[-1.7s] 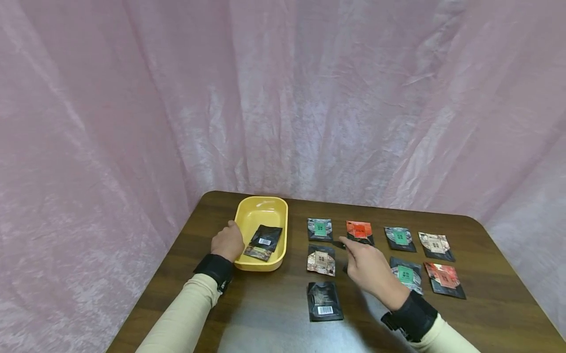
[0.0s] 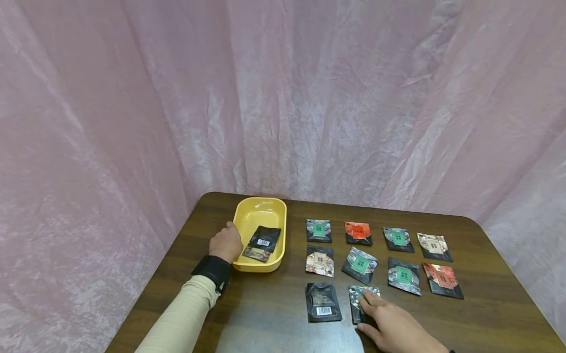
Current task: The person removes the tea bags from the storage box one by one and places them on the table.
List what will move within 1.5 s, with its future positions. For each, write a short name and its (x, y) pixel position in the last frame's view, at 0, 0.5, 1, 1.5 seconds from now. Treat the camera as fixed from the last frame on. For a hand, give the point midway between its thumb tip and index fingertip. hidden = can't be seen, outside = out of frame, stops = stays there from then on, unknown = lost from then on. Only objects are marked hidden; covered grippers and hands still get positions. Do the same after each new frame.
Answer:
right hand: (353, 312) (347, 289) (309, 249) (271, 229)

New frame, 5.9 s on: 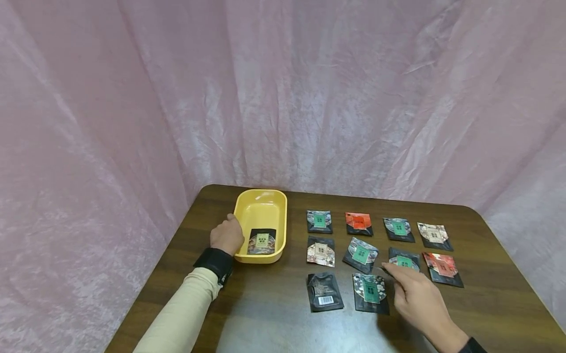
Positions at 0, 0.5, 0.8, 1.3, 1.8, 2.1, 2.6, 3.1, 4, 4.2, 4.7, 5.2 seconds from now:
black tea bag with barcode: (385, 270) (409, 295) (410, 299) (412, 307) stops
right hand: (387, 271) (416, 301) (412, 306) (397, 312) (397, 312) (396, 309) (380, 288) (336, 250) (263, 224) (256, 230) (254, 242) (257, 243)

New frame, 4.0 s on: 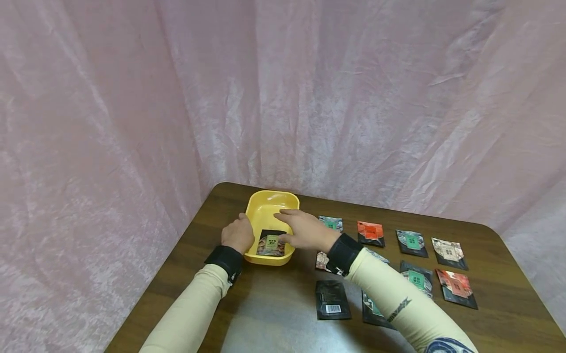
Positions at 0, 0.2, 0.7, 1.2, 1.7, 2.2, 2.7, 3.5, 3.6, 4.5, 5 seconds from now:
yellow-label patterned tea bag: (272, 243) (272, 243) (266, 244) (266, 243) (266, 238) (266, 238) (266, 236) (265, 236) (266, 236) (339, 243) (416, 285)
right hand: (274, 226) (267, 231) (263, 243) (267, 244) (266, 243) (268, 243) (268, 244) (269, 243) (268, 239) (339, 239) (412, 281)

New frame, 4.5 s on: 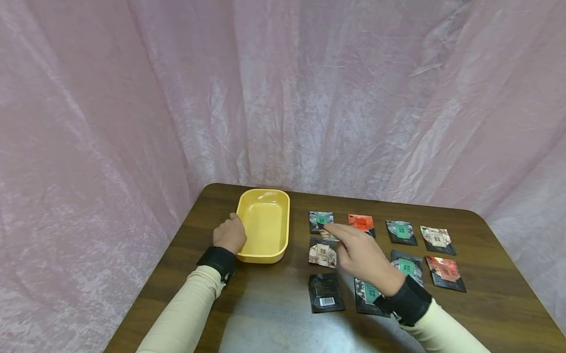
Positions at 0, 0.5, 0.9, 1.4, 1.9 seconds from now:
yellow-label patterned tea bag: (330, 236) (406, 273) (436, 294) (452, 313) (453, 317)
right hand: (329, 233) (402, 270) (432, 294) (448, 312) (445, 318)

